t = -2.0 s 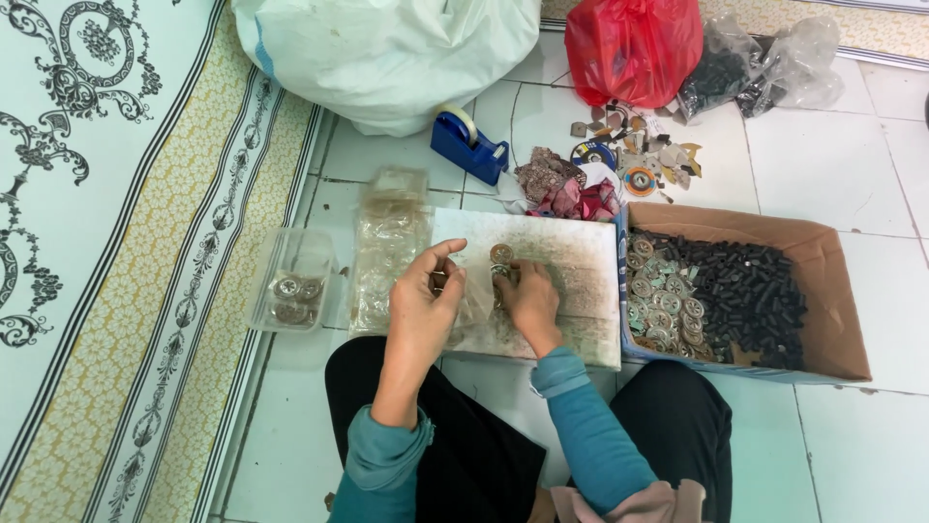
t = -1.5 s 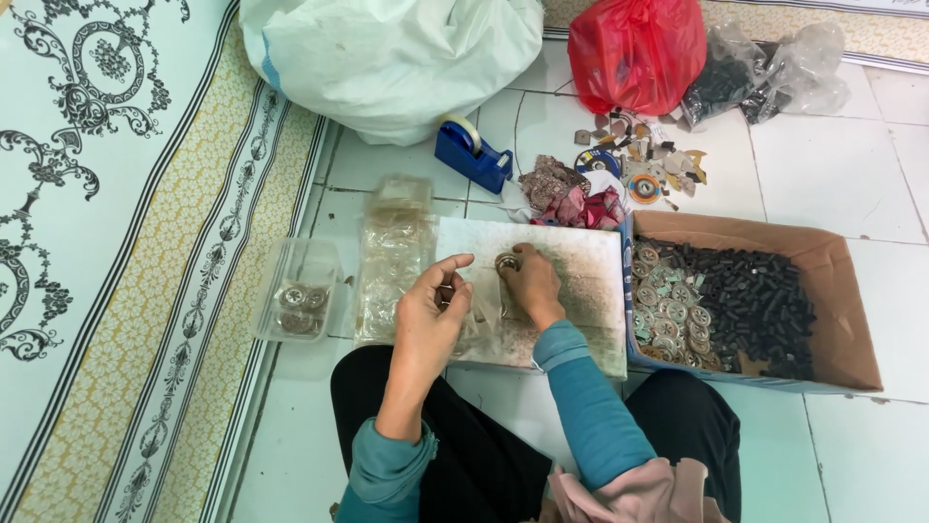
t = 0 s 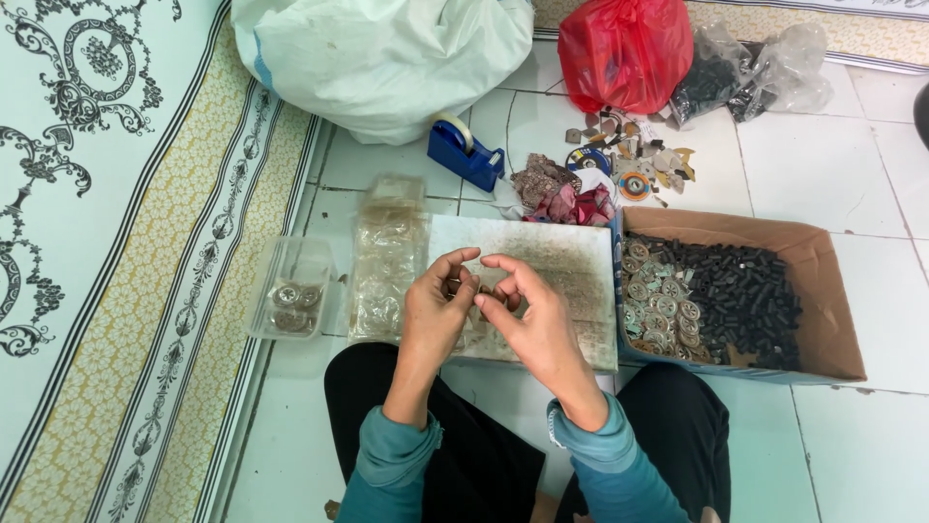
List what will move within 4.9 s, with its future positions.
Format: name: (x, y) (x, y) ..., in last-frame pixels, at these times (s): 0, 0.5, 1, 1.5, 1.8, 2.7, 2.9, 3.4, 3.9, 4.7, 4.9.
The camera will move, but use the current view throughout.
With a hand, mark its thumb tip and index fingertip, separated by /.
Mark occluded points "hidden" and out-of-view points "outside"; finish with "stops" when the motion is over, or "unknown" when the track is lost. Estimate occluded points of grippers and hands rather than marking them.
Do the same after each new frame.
clear plastic bag: (476, 317) (477, 305) (474, 306) (479, 317) (476, 320) (491, 291) (488, 319) (482, 299) (480, 288) (531, 271) (528, 271)
round metal disc: hidden (509, 291) (511, 295) (491, 299) (489, 302) hidden hidden hidden hidden hidden hidden
left hand: (474, 284)/(478, 255) (462, 283)/(464, 250) (460, 286)/(464, 256) (473, 288)/(478, 257) (470, 287)/(473, 256) (437, 279)/(443, 265) (440, 312)/(444, 290) (449, 324)/(443, 297) (476, 322)/(467, 302) (452, 321)/(454, 300) (454, 321)/(456, 302)
right hand: (479, 304)/(482, 267) (494, 290)/(499, 281) (498, 300)/(501, 293) (488, 302)/(492, 286) (484, 304)/(487, 282) (504, 278)/(490, 282) (496, 281)/(491, 284) (492, 268)/(489, 270) (486, 286)/(484, 272) (544, 227)/(539, 228) (525, 250)/(526, 251)

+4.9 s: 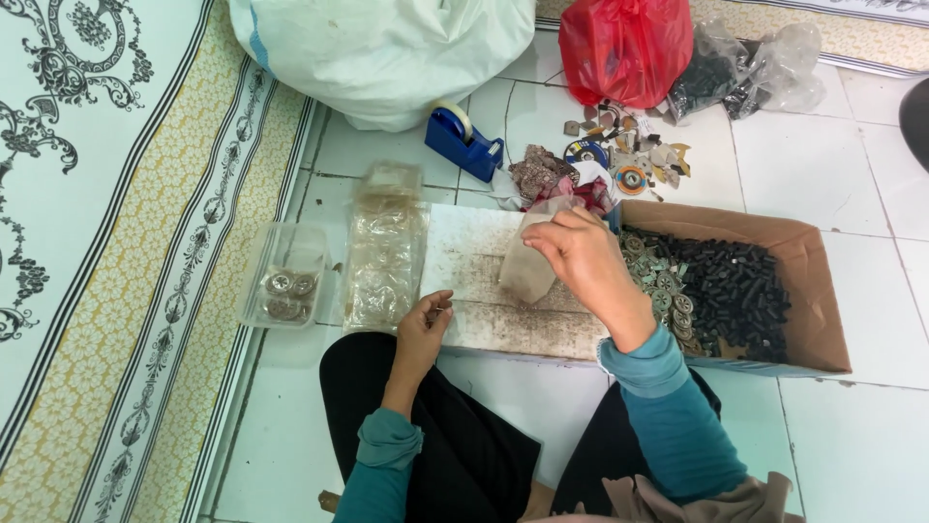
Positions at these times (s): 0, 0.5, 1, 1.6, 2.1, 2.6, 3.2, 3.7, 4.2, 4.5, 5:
clear plastic bag: (528, 261) (551, 210) (507, 326) (505, 327) (524, 320) (527, 277) (531, 256) (540, 268) (543, 266) (537, 271) (550, 271)
left hand: (449, 312)/(451, 293) (447, 314)/(452, 297) (460, 293)/(468, 279) (468, 296)/(478, 275) (506, 291)/(511, 287) (515, 275)/(512, 277) (515, 266)/(506, 265) (517, 267)/(521, 268) (514, 269)/(512, 267) (517, 272)/(508, 269) (537, 258)/(532, 249)
right hand: (526, 240)/(527, 241) (549, 223)/(540, 224) (541, 324)/(530, 315) (548, 298)/(531, 279) (521, 316)/(531, 277) (546, 277)/(553, 254) (541, 289)/(551, 249) (576, 255)/(568, 257) (577, 263)/(578, 221) (548, 296)/(568, 242) (594, 267)/(597, 254)

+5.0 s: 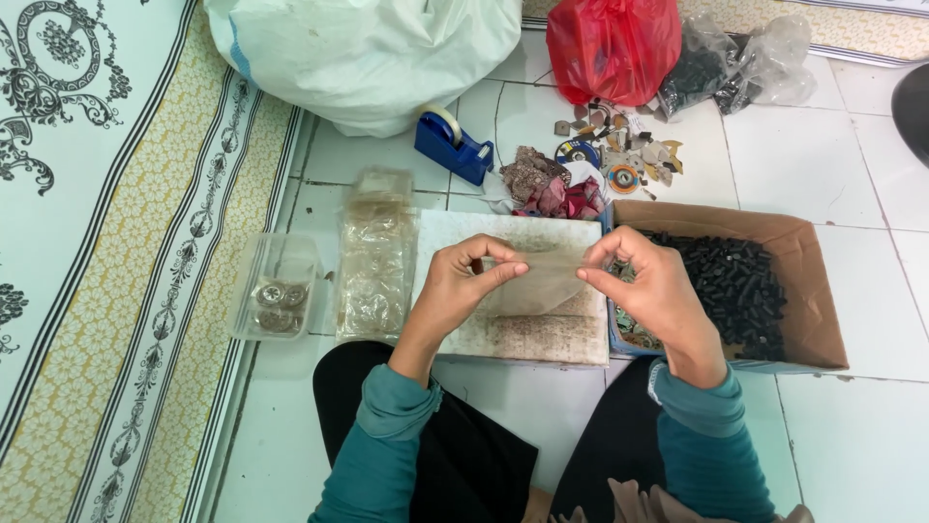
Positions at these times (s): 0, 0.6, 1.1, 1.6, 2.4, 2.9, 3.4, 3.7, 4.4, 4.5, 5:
clear plastic bag: (539, 283) (510, 294) (504, 318) (506, 323) stops
left hand: (526, 270)/(520, 261) (497, 324)/(496, 323) (487, 386)/(485, 382) (480, 387)/(478, 384) (477, 384)/(477, 380) (480, 382)/(479, 378) (484, 395)/(487, 387) (488, 339)/(497, 330) (482, 299)/(487, 283) (476, 292)/(478, 280) (494, 295)/(500, 273)
right hand: (583, 278)/(586, 264) (546, 342)/(550, 338) (519, 305)/(522, 269) (513, 281)/(528, 285) (484, 291)/(483, 255) (509, 288)/(505, 262) (526, 289)/(526, 262) (500, 305)/(498, 275) (510, 296)/(517, 286) (519, 290)/(525, 267) (520, 289)/(528, 267)

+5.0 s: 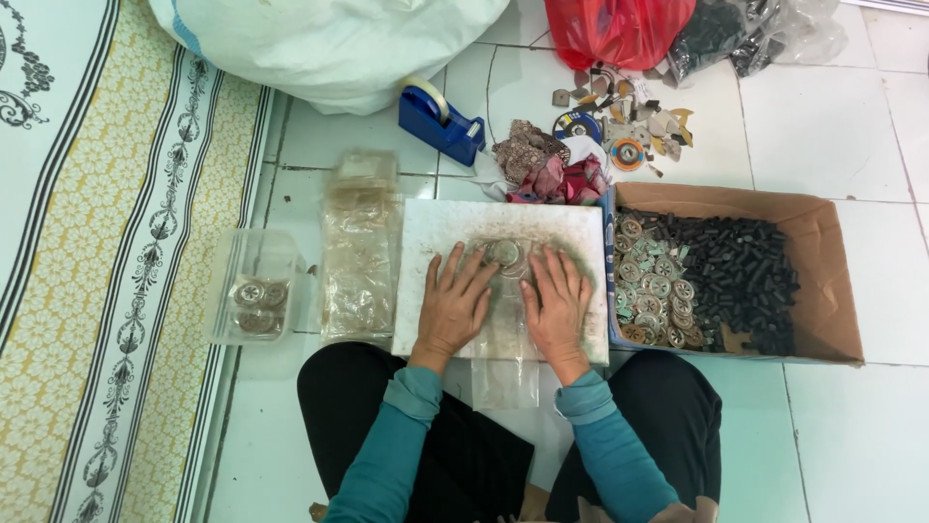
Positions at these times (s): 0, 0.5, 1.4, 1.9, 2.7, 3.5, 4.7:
clear plastic bag: (504, 321) (497, 325) (500, 319) (501, 322) (501, 304) (505, 294) (501, 296)
left hand: (490, 287)/(497, 262) (485, 289)/(487, 280) (454, 338)/(476, 324) (472, 356)/(487, 349) (468, 327)/(464, 308) (519, 348)/(514, 302) (485, 341)/(487, 329)
right hand: (519, 280)/(528, 255) (511, 283)/(511, 276) (539, 331)/(518, 322) (532, 364)/(511, 345) (530, 322)/(537, 297) (522, 324)/(519, 305) (501, 351)/(517, 300)

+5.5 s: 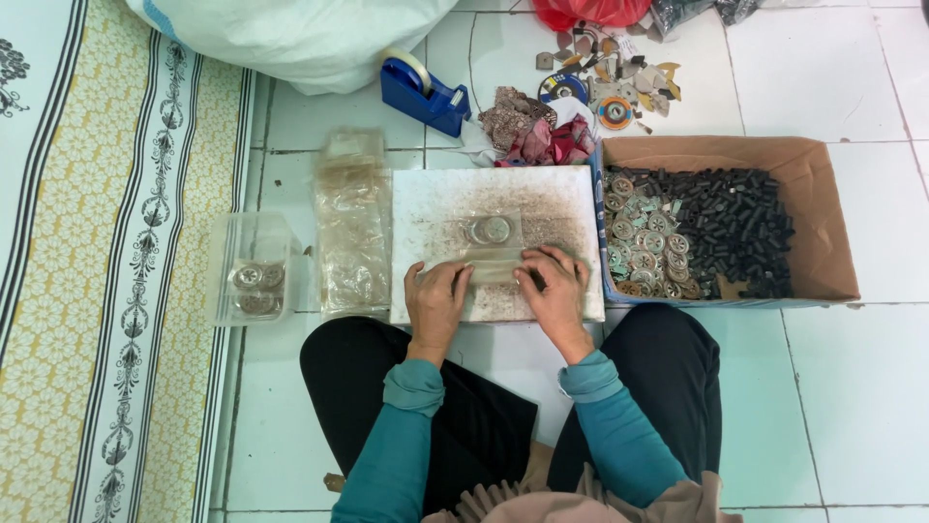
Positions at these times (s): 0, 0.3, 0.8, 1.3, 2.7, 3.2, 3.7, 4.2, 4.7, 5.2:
left hand: (473, 268)/(466, 268) (469, 263)/(465, 259) (478, 272)/(486, 266) (477, 285)/(475, 264) (466, 231)/(458, 226) (490, 251)/(495, 233) (487, 268)/(494, 235) stops
right hand: (512, 269)/(521, 269) (515, 269)/(522, 256) (513, 267)/(510, 258) (500, 285)/(509, 258) (506, 231)/(521, 248) (507, 233)/(521, 252) (525, 209)/(523, 216) (458, 104)/(453, 105) (451, 106)/(456, 113) (466, 116)/(467, 122)

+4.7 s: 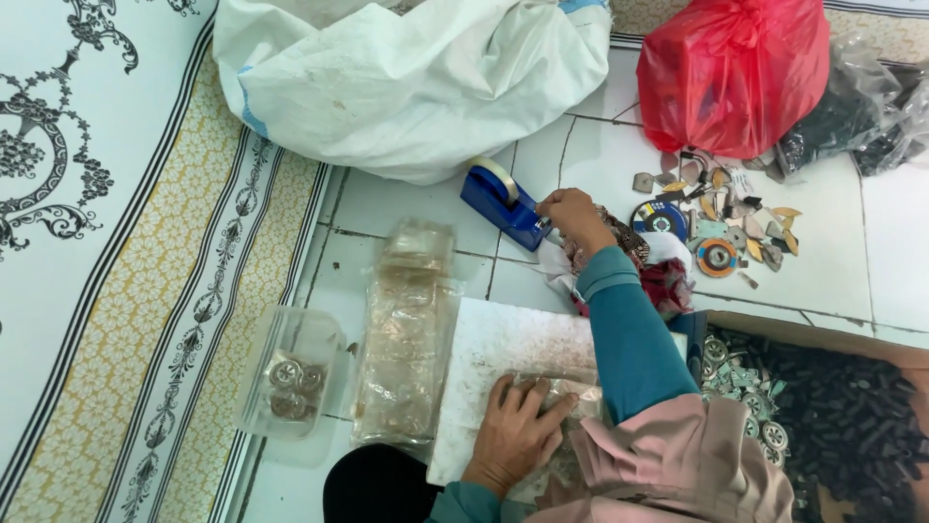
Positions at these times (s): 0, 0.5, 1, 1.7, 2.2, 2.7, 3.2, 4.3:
piece of clear tape: hidden hidden hidden (558, 250) (563, 373) (561, 373) (565, 369) hidden
left hand: (554, 422)/(572, 391) (551, 421)/(570, 391) (551, 417)/(571, 389) (552, 417)/(571, 388) (556, 405)/(565, 388) stops
right hand: (541, 211)/(544, 216) (555, 224)/(553, 226) (555, 221)/(558, 217) (567, 258)/(565, 248) (571, 375)/(568, 365) (573, 384)/(571, 372) (568, 382)/(579, 364) (571, 376)/(582, 338)

